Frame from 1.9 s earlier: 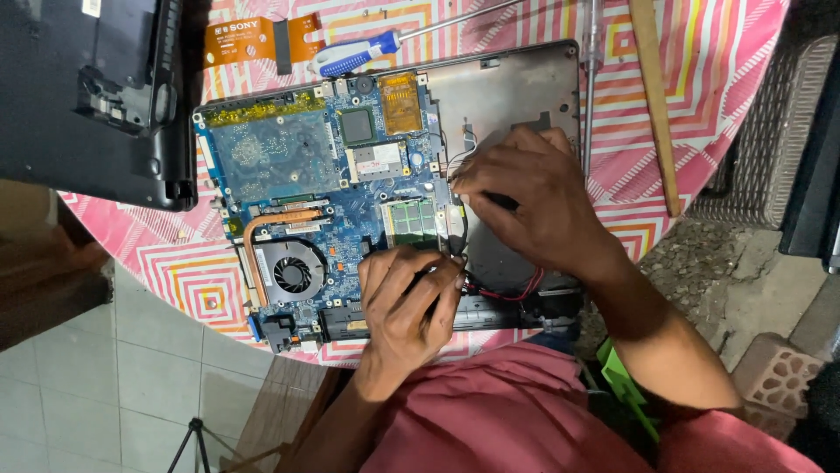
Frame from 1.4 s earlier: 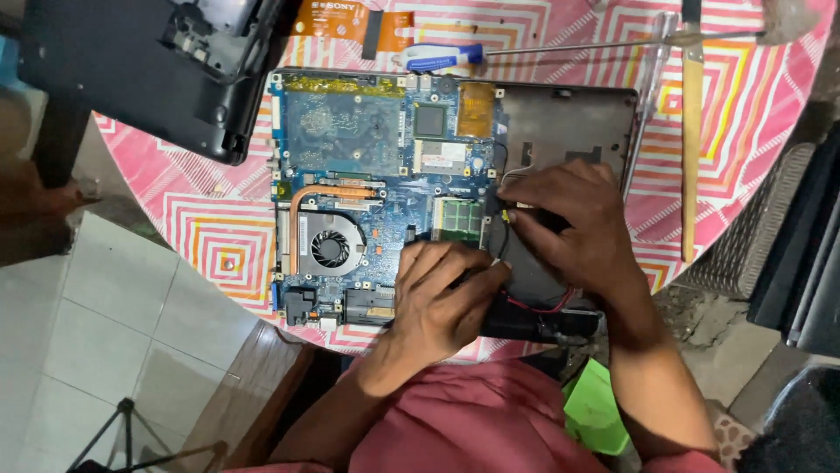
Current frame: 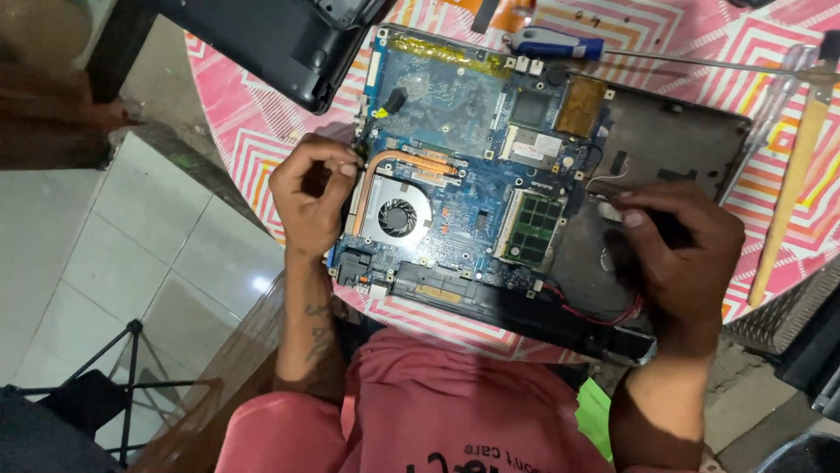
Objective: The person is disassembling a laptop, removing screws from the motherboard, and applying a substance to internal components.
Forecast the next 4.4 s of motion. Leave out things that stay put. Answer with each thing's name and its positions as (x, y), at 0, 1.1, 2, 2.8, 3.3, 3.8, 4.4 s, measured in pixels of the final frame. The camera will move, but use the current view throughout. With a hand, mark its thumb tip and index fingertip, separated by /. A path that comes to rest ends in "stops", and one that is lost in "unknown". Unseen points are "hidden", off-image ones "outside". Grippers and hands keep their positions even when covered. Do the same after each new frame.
short black cable with yellow tag and white connector: (373, 122) (352, 111) (348, 102) (334, 133) (341, 124) (370, 126) (373, 126)
left hand: (347, 162)/(353, 156) (331, 149)/(333, 143) (324, 153)/(334, 134) (305, 150)/(301, 146) (314, 143)/(316, 139) (329, 142)/(327, 139) (331, 139)/(326, 137)

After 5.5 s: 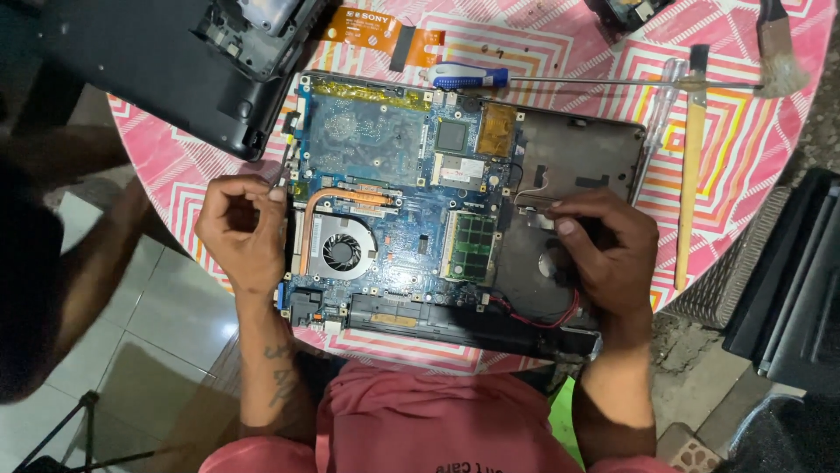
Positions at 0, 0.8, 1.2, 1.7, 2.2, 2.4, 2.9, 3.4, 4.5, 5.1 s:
short black cable with yellow tag and white connector: (287, 150) (266, 152) (265, 159) (251, 149) (242, 152) (242, 151) (246, 152) stops
left hand: (277, 186)/(268, 190) (261, 186)/(260, 173) (258, 183)/(257, 173) (269, 189)/(268, 183) (266, 188)/(264, 185) (266, 187)/(264, 186) (263, 188)/(264, 185) (266, 188)/(266, 185) stops

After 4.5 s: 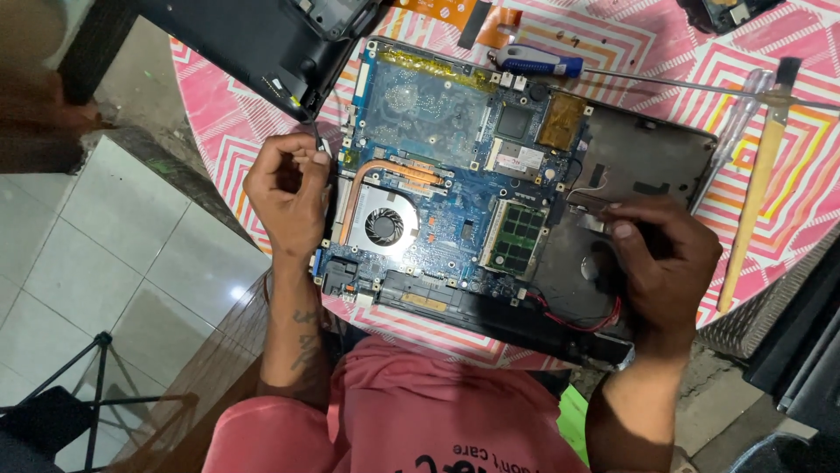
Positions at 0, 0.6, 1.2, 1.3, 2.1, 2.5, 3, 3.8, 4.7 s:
short black cable with yellow tag and white connector: (304, 110) (306, 111) (304, 113) (304, 112) (306, 114) (307, 116) (309, 114) (301, 118) (248, 42)
left hand: (318, 151)/(315, 145) (321, 153)/(317, 145) (321, 155)/(316, 147) (321, 155)/(317, 148) (319, 153)/(315, 146) (321, 155)/(318, 146) (320, 153)/(320, 149) (320, 152)/(317, 153) (250, 93)/(254, 108)
right hand: (619, 215)/(612, 214) (619, 219)/(612, 213) (619, 219)/(611, 214) (620, 219)/(612, 214) (616, 218)/(609, 214) (617, 221)/(610, 214) (618, 220)/(609, 215) (618, 218)/(611, 214) (640, 227)/(631, 224)

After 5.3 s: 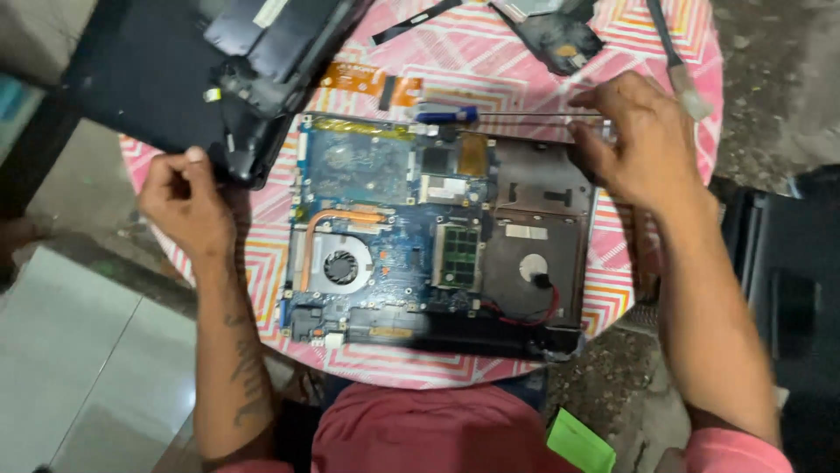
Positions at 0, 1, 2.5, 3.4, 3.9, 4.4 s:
long screwdriver with blue and white handle: (541, 116) (654, 107) hidden hidden hidden (633, 188)
left hand: (189, 151)/(201, 175) (371, 174)/(372, 158) (461, 78)/(466, 83) (442, 207)/(447, 183) (443, 208)/(443, 179) (443, 207)/(442, 178)
right hand: (577, 131)/(590, 110) (730, 56)/(701, 62) unknown

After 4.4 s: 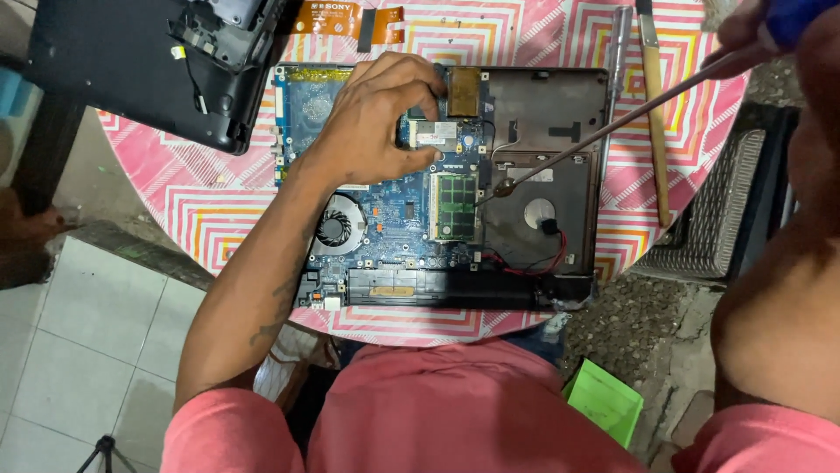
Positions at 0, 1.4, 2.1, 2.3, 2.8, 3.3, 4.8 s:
long screwdriver with blue and white handle: (643, 109) (638, 91) (632, 59) (635, 59) (637, 57) (538, 37) (525, 14)
left hand: (433, 154)/(429, 122) (385, 67)/(400, 69) (364, 68)/(391, 80) (364, 54)/(355, 10) (352, 43)/(363, 62) (356, 41)/(363, 69) (363, 46)/(368, 72)
right hand: (822, 21)/(757, 34) (808, 2)/outside outside outside outside outside outside

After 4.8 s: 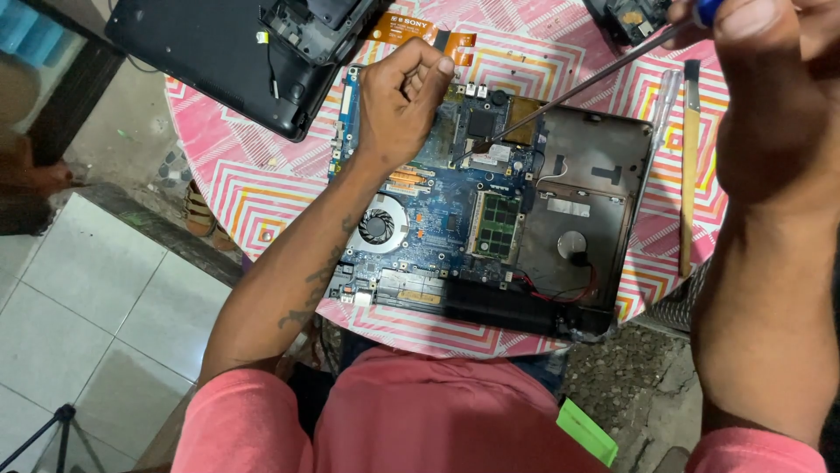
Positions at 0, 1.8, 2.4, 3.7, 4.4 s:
long screwdriver with blue and white handle: (617, 63) (561, 72) (539, 72) (543, 57) (542, 72)
left hand: (448, 64)/(444, 88) (459, 61)/(468, 67) (500, 120)/(500, 113) (490, 133)/(482, 133) (500, 134)/(465, 137)
right hand: (732, 5)/(690, 25) (595, 18)/outside outside (528, 62)/outside (490, 100)/(498, 89)

